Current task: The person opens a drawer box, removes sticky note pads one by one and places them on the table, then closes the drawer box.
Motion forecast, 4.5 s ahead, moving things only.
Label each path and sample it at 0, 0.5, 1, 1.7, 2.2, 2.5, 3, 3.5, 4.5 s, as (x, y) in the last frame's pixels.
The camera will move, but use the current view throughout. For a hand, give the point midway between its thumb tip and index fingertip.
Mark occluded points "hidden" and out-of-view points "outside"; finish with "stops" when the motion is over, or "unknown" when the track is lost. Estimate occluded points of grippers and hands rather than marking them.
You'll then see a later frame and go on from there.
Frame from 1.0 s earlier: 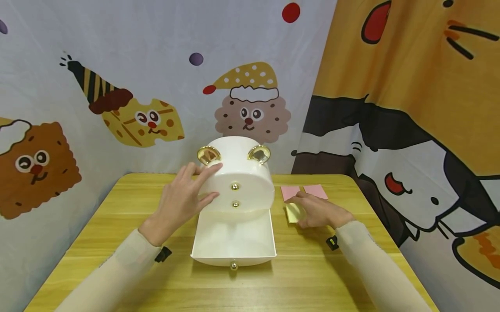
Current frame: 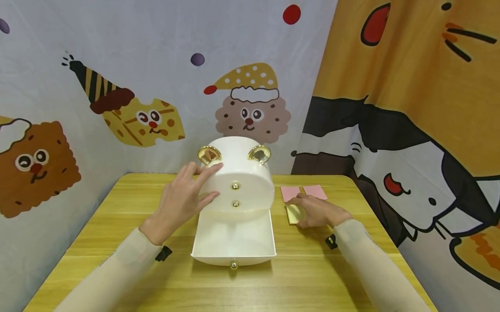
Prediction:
right hand: (294, 216) (294, 216) (293, 216) (293, 216) (293, 213) (292, 213) (289, 213) (288, 214) (282, 221)

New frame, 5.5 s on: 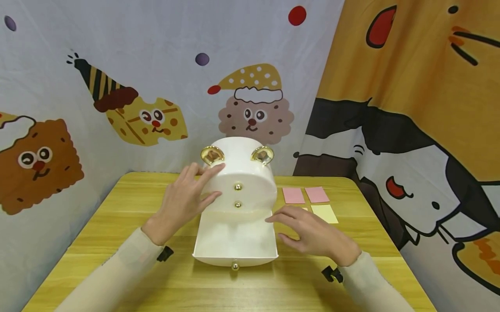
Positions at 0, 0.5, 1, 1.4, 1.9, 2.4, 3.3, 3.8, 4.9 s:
right hand: (274, 231) (268, 237) (260, 244) (254, 249) (247, 256) (242, 266) (240, 272) stops

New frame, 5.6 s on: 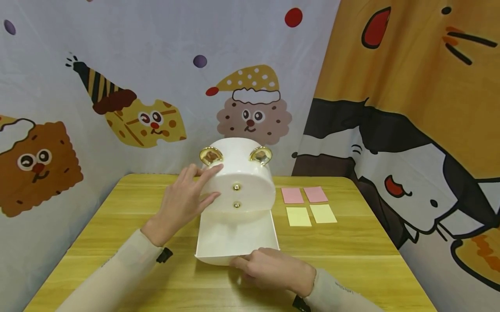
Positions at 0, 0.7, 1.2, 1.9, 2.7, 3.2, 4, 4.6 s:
white drawer with gold knob: (237, 240) (237, 237) (237, 235) (237, 231) (237, 226) (237, 222) (236, 219) (237, 218)
right hand: (239, 273) (242, 267) (241, 263) (241, 260) (240, 252) (239, 247) (236, 239) (236, 236)

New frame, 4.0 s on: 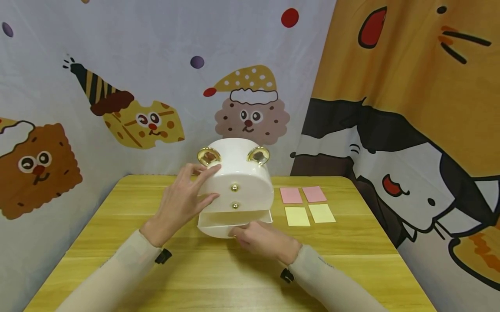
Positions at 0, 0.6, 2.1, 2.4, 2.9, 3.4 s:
right hand: (234, 239) (235, 236) (235, 225) stops

